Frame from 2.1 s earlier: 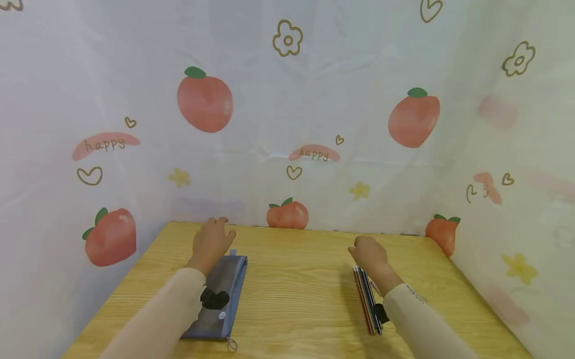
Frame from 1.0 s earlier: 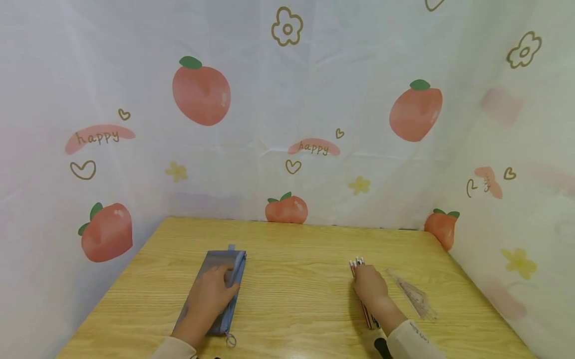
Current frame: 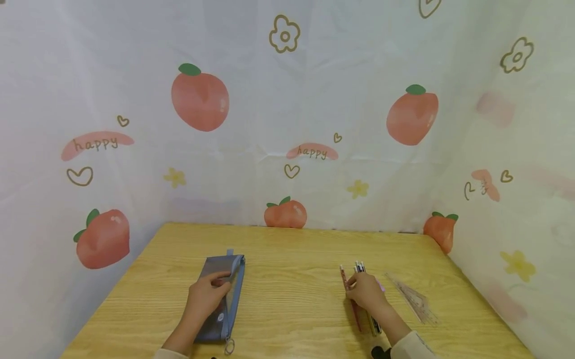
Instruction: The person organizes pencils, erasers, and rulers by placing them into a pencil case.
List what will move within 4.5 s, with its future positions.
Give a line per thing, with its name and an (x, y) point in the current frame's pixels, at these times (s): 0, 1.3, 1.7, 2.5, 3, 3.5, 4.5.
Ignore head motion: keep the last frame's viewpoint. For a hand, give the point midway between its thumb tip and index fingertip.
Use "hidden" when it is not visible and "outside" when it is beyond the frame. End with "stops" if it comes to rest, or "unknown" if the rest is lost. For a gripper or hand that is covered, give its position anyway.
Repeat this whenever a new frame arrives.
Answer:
blue mesh pencil case: (218, 296) (243, 296) (253, 296) (270, 296) (273, 296) stops
red pencil: (350, 298) (323, 300) (313, 301) (302, 302) (296, 301) (295, 299) (291, 294)
left hand: (224, 281) (247, 280) (257, 281) (275, 281) (278, 281) stops
right hand: (345, 292) (321, 293) (311, 294) (299, 294) (293, 294) (291, 291) (288, 289)

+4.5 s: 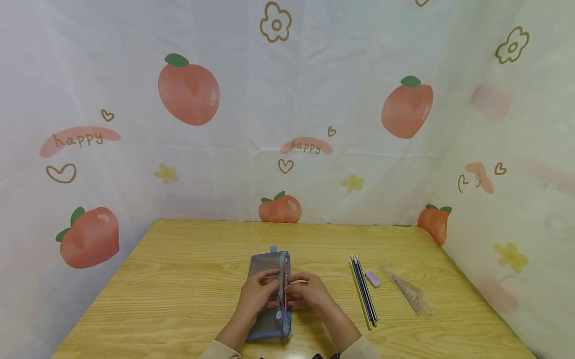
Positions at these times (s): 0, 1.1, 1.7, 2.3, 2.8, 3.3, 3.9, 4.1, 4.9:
yellow pencil: (360, 293) (360, 293) (360, 293) (352, 295) (344, 294) (336, 295) (318, 298) (313, 296) (296, 293)
right hand: (284, 286) (339, 272) (354, 283) (349, 280) (343, 280) (333, 279) (315, 280) (311, 278) (296, 277)

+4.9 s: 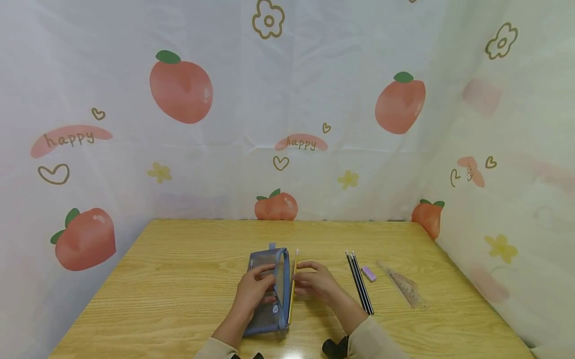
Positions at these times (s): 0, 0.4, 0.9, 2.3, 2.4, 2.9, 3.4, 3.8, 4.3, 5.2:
right hand: (293, 273) (293, 269) (293, 268) (284, 278) (283, 278) (283, 279) (281, 278) (285, 276) (339, 267) (350, 274)

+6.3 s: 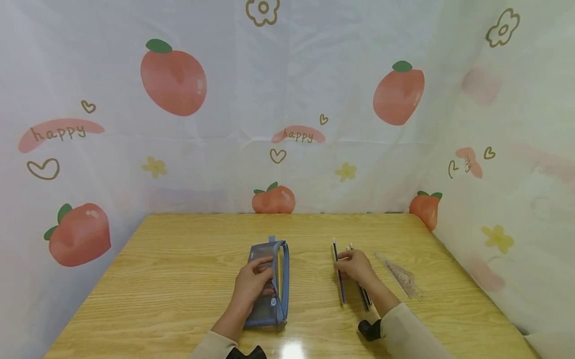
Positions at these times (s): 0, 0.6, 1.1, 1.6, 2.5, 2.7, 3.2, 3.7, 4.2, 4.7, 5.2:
blue pencil: (339, 271) (318, 275) (305, 281) (300, 284) (292, 287) (290, 285) (286, 283) (282, 284) hidden hidden hidden
dark striped pencil: (364, 297) (364, 297) (364, 297) (364, 297) (364, 297) (364, 297) (364, 297) (364, 297) (364, 297) (364, 297) (357, 280)
right hand: (335, 263) (314, 266) (302, 270) (296, 271) (286, 273) (285, 272) (281, 271) (279, 274) (294, 271) (350, 267) (352, 270)

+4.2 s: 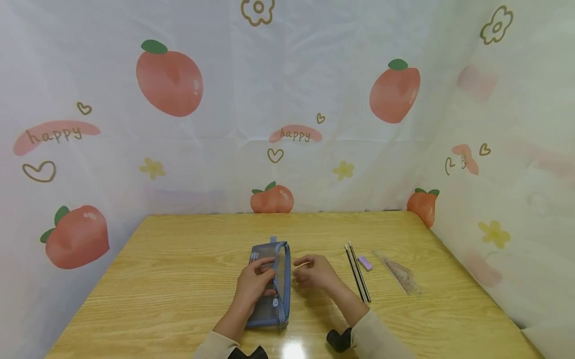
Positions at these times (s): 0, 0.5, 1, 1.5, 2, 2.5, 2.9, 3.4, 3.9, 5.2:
dark striped pencil: (355, 275) (355, 275) (355, 278) (350, 278) (333, 274) (321, 277) (310, 279) (297, 283) (290, 284) hidden
right hand: (293, 270) (349, 265) (350, 268) (344, 268) (328, 261) (317, 263) (307, 266) (291, 267) (285, 267) (324, 263)

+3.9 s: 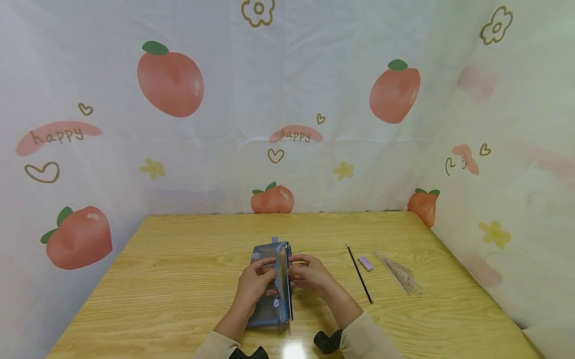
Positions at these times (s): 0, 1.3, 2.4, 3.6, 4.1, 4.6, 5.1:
black pencil: (359, 272) (359, 272) hidden (319, 275) (302, 277) (294, 277) (286, 280)
right hand: (285, 267) (324, 263) unknown

